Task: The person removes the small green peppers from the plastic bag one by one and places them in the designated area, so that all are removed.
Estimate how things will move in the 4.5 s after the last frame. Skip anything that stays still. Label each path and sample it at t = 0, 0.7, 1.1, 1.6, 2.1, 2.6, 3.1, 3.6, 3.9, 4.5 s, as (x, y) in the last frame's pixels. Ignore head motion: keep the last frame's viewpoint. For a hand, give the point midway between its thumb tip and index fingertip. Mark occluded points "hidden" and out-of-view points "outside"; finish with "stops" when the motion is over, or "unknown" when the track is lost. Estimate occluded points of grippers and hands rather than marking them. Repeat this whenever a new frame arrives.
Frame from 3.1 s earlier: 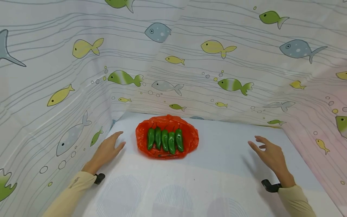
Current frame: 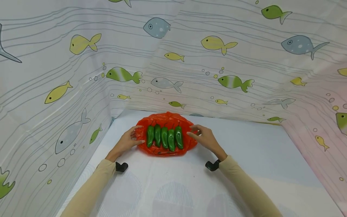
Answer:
small green pepper: (179, 137) (179, 137) (179, 137) (179, 138) (178, 138) (177, 138) (177, 138) (179, 140) (182, 139) (188, 137)
right hand: (186, 132) (176, 128) (174, 128) (173, 130) (172, 131) (171, 131) (170, 131) (172, 133) (176, 131) (183, 129)

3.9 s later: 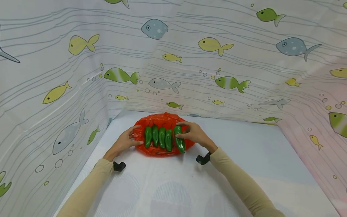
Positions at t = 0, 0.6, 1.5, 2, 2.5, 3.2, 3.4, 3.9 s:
small green pepper: (179, 139) (186, 137) (195, 136) (203, 136) (210, 136) (215, 136) stops
right hand: (173, 131) (181, 129) (191, 128) (199, 128) (206, 128) (212, 128) stops

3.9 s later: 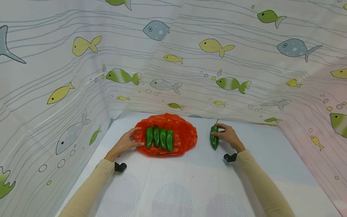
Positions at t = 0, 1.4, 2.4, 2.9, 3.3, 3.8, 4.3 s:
right hand: (211, 130) (211, 124) (189, 127) (179, 132) (173, 134) (169, 134) (166, 133)

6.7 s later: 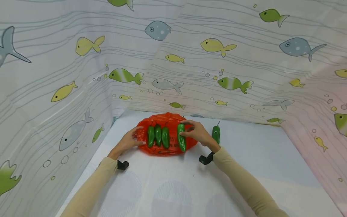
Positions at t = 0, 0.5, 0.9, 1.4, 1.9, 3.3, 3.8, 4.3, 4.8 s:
small green pepper: (181, 137) (189, 136) (197, 134) (206, 133) (215, 133) (226, 136) stops
right hand: (177, 129) (185, 127) (193, 126) (204, 124) (212, 125) (224, 128) stops

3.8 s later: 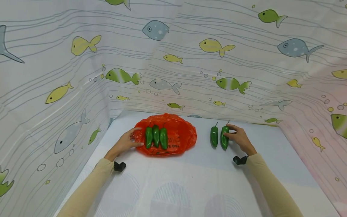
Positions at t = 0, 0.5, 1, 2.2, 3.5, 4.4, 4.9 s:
right hand: (223, 130) (222, 129) (223, 128) (204, 127) (170, 134) (159, 133) (158, 133)

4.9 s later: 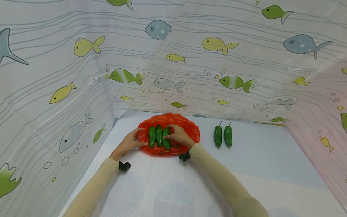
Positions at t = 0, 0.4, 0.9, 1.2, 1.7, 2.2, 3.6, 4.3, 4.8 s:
small green pepper: (166, 139) (167, 139) (167, 140) (168, 139) (172, 139) (178, 137) (206, 133) (220, 132) (232, 133)
right hand: (161, 133) (162, 134) (162, 133) (163, 132) (166, 132) (173, 129) (202, 125) (217, 124) (229, 125)

